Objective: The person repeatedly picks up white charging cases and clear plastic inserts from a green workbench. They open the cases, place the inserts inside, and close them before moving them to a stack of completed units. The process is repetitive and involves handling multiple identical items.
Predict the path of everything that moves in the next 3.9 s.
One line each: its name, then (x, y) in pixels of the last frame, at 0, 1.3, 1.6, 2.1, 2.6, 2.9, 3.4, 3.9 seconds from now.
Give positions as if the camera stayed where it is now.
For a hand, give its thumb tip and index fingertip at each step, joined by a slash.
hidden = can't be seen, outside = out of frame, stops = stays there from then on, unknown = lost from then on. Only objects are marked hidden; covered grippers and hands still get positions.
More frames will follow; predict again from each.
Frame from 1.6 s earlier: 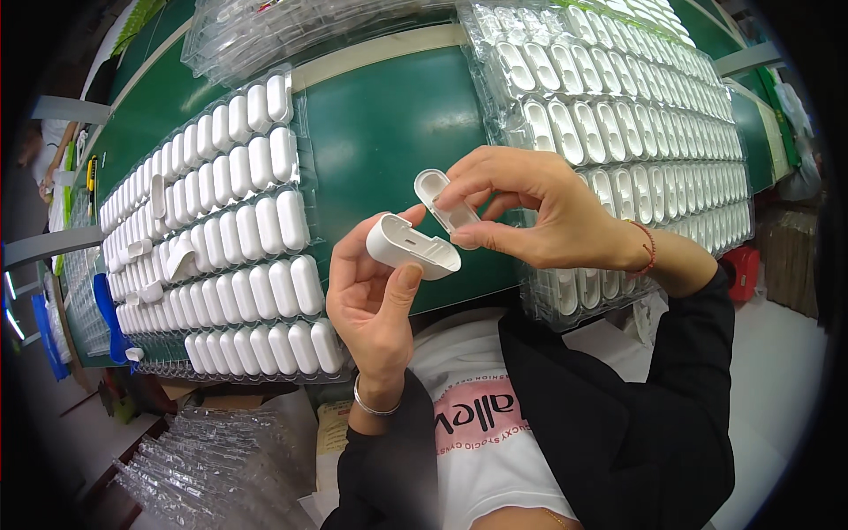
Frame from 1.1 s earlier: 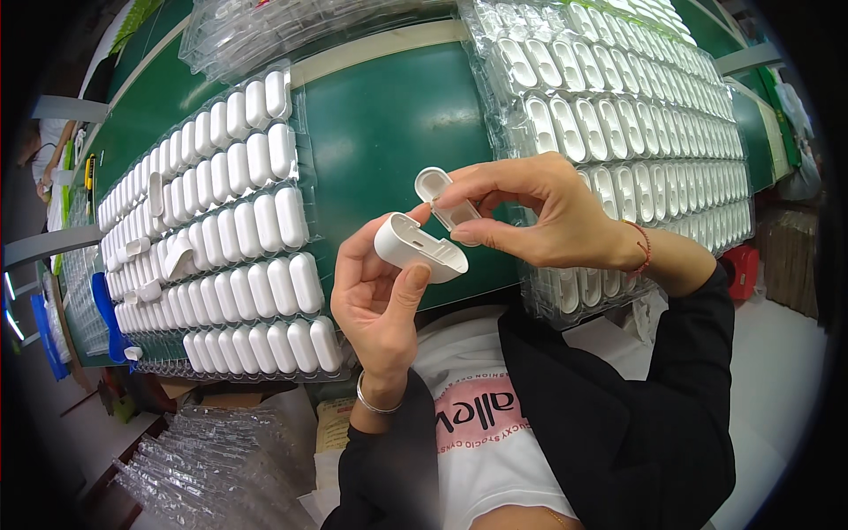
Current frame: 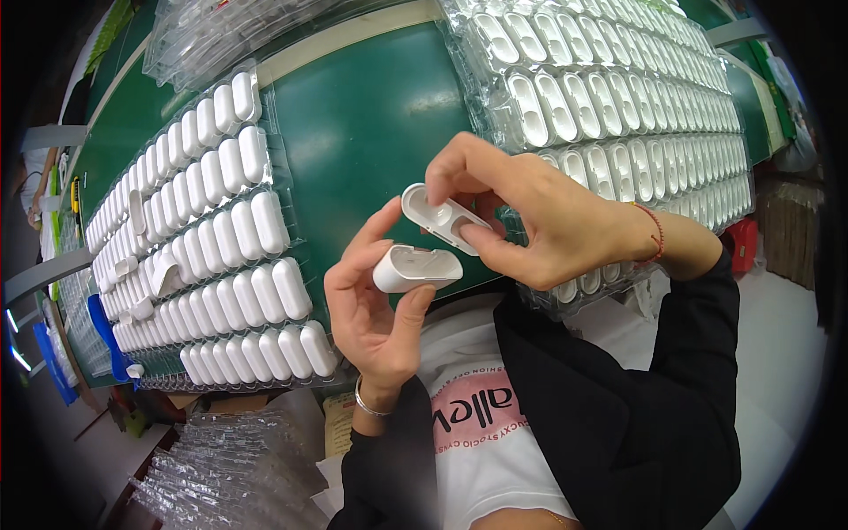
white charging case body: (416, 269) (368, 214) stops
white charging case lid: (444, 220) (426, 250) (427, 245) (434, 249) (440, 229) (438, 231) (434, 252) (431, 250)
left hand: (426, 279)/(373, 238) (418, 257)/(403, 231) (425, 255)/(409, 225) (433, 249)/(424, 235) (446, 226)/(429, 216) (431, 238)/(420, 219) (428, 256)/(414, 234) (429, 259)/(410, 235)
right hand: (474, 231)/(439, 208) (450, 229)/(441, 231) (452, 229)/(456, 226) (456, 232)/(460, 231) (467, 212)/(473, 216) (457, 212)/(454, 227) (457, 234)/(441, 240) (455, 238)/(443, 240)

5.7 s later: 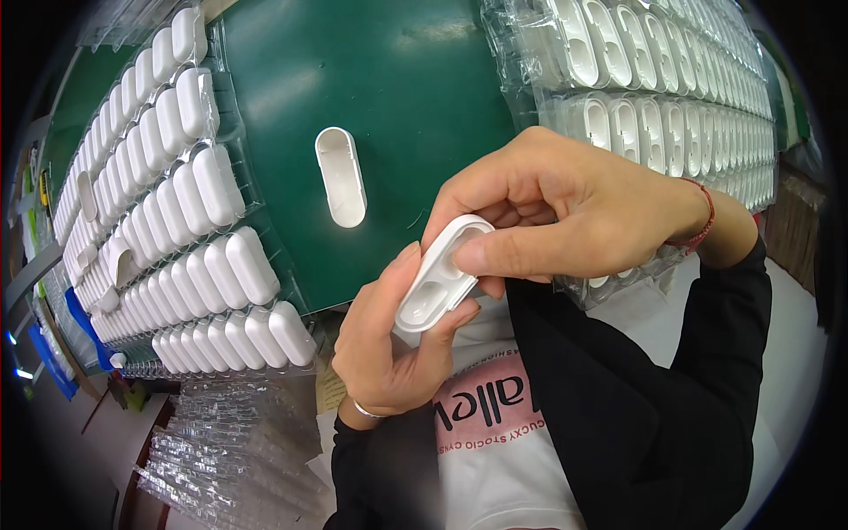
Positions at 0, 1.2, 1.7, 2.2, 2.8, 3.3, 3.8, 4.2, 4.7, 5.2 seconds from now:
white charging case body: (341, 176) (341, 176) (341, 176) (341, 176) (341, 176) (341, 176) (355, 173) (378, 172) (388, 218) (395, 218)
white charging case lid: (443, 274) (432, 258) (434, 259) (434, 255) (446, 262) (495, 301) (450, 201) (441, 186) stops
left hand: (463, 296)/(403, 249) (441, 282)/(394, 234) (457, 281)/(398, 237) (459, 271)/(406, 232) (444, 279)/(396, 228) (478, 304)/(457, 255) (377, 183)/(327, 165) (394, 218)/(364, 170) (399, 242)/(342, 155) (398, 246)/(355, 159)
right hand: (460, 272)/(441, 274) (455, 238)/(436, 260) (463, 230)/(440, 259) (454, 231)/(446, 267) (451, 242)/(465, 288) (493, 311)/(460, 304) (464, 201)/(410, 208) (457, 182)/(406, 187) (441, 211)/(416, 188) (439, 205)/(432, 192)

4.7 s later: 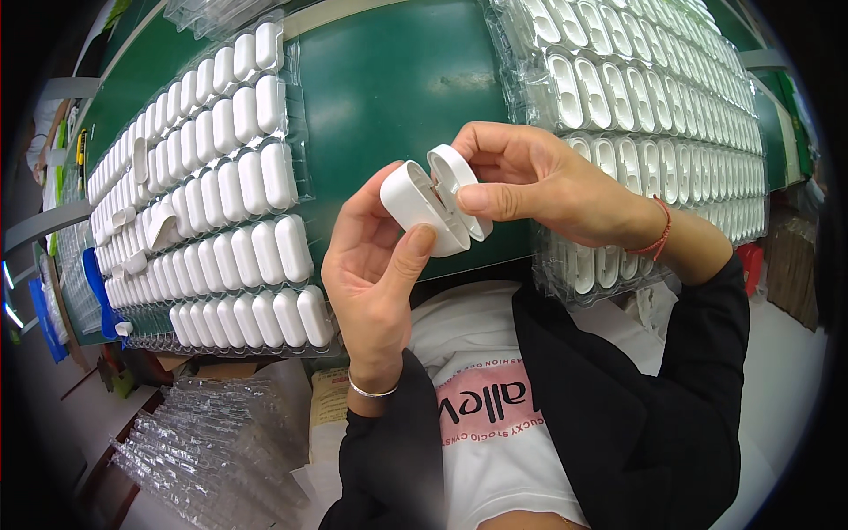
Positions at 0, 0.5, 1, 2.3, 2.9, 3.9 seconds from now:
white charging case body: (421, 209) (427, 210) (427, 212) (439, 225) (413, 208) outside
white charging case lid: (460, 189) (465, 188) (469, 190) (467, 198) (421, 161) hidden
left hand: (427, 227)/(390, 165) (426, 231)/(399, 170) (421, 229)/(395, 170) (453, 253)/(415, 198) (425, 223)/(390, 182) (405, 319)/(402, 306)
right hand: (461, 196)/(443, 191) (460, 194)/(454, 195) (457, 203)/(447, 196) (464, 221)/(464, 205) (481, 201)/(465, 159) outside

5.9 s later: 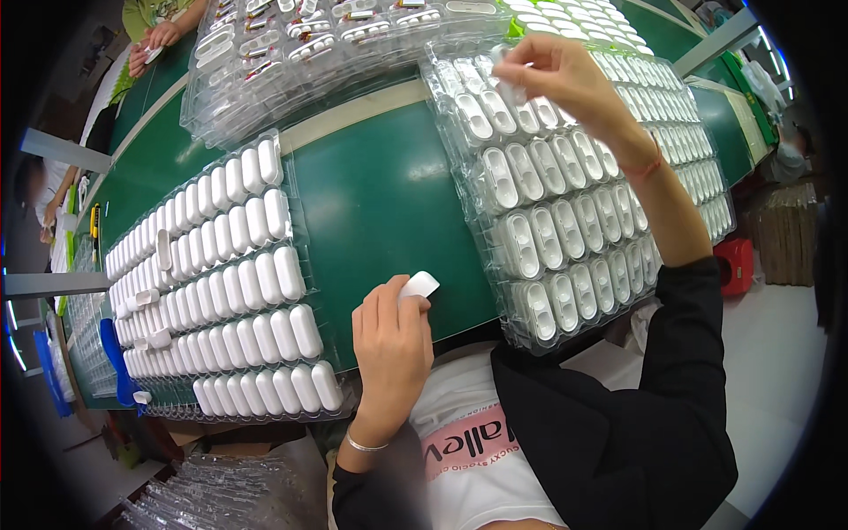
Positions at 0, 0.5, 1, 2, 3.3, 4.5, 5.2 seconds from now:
white charging case body: (417, 288) (401, 292) (399, 294) (389, 300) (398, 271) (393, 280) (399, 276)
white charging case lid: (509, 73) (410, 207) (404, 227) (399, 236) (399, 246) (404, 241) (405, 248)
left hand: (410, 307)/(415, 306) (405, 299)/(387, 261) (406, 290)/(384, 253) (379, 289)/(380, 244) (383, 279)/(375, 246) (383, 289)/(365, 254) (379, 286)/(372, 252)
right hand: (503, 72)/(505, 78) (432, 234)/(421, 204) (430, 250)/(419, 225) (427, 258)/(409, 233) (424, 255)/(418, 249) (423, 262)/(408, 240) (426, 254)/(411, 246)

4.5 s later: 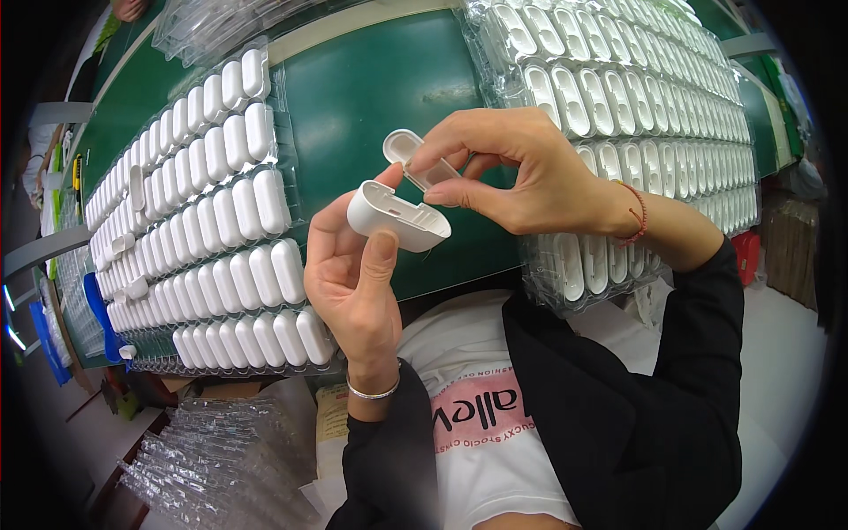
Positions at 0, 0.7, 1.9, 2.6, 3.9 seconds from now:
white charging case body: (398, 219) (406, 214) (375, 205) outside hidden
white charging case lid: (420, 160) (421, 172) (361, 159) outside hidden
white charging case body: (136, 187) (136, 187) (136, 187) (136, 187) (384, 271)
left hand: (381, 228)/(360, 182) (376, 224)/(369, 181) (380, 220)/(363, 187) (357, 322)/(332, 299) (391, 279)/(362, 267)
right hand: (435, 195)/(417, 165) (439, 185)/(420, 173) (435, 203)/(413, 178) outside outside

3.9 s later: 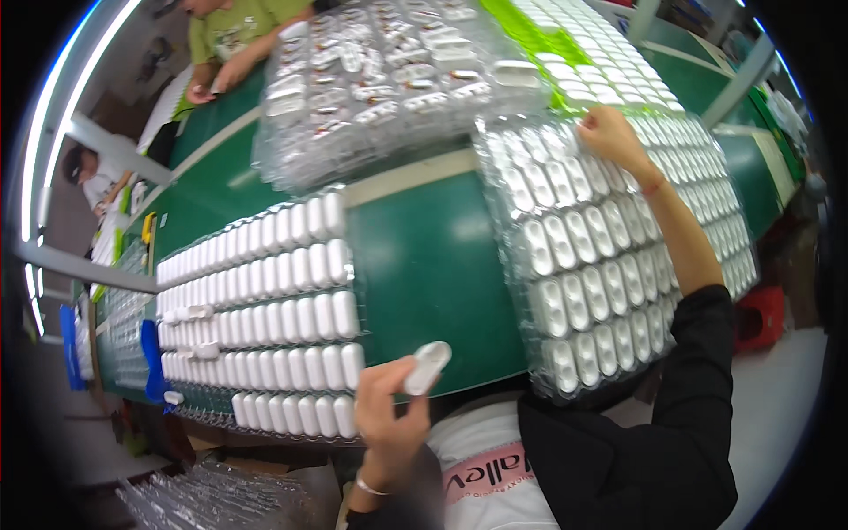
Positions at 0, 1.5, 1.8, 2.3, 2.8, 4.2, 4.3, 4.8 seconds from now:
white charging case body: (427, 368) (410, 326) (415, 322) (419, 322) (424, 321) (418, 324) stops
left hand: (430, 376)/(411, 365) (414, 334)/(390, 306) (421, 330)/(394, 304) (427, 331)/(400, 305) (429, 330)/(404, 303) (419, 333)/(398, 305) (420, 333)/(399, 305) (413, 332)/(397, 306)
right hand: (582, 126)/(590, 125) (453, 301)/(434, 276) (451, 308)/(432, 286) (456, 309)/(434, 291) (456, 303)/(437, 288) stops

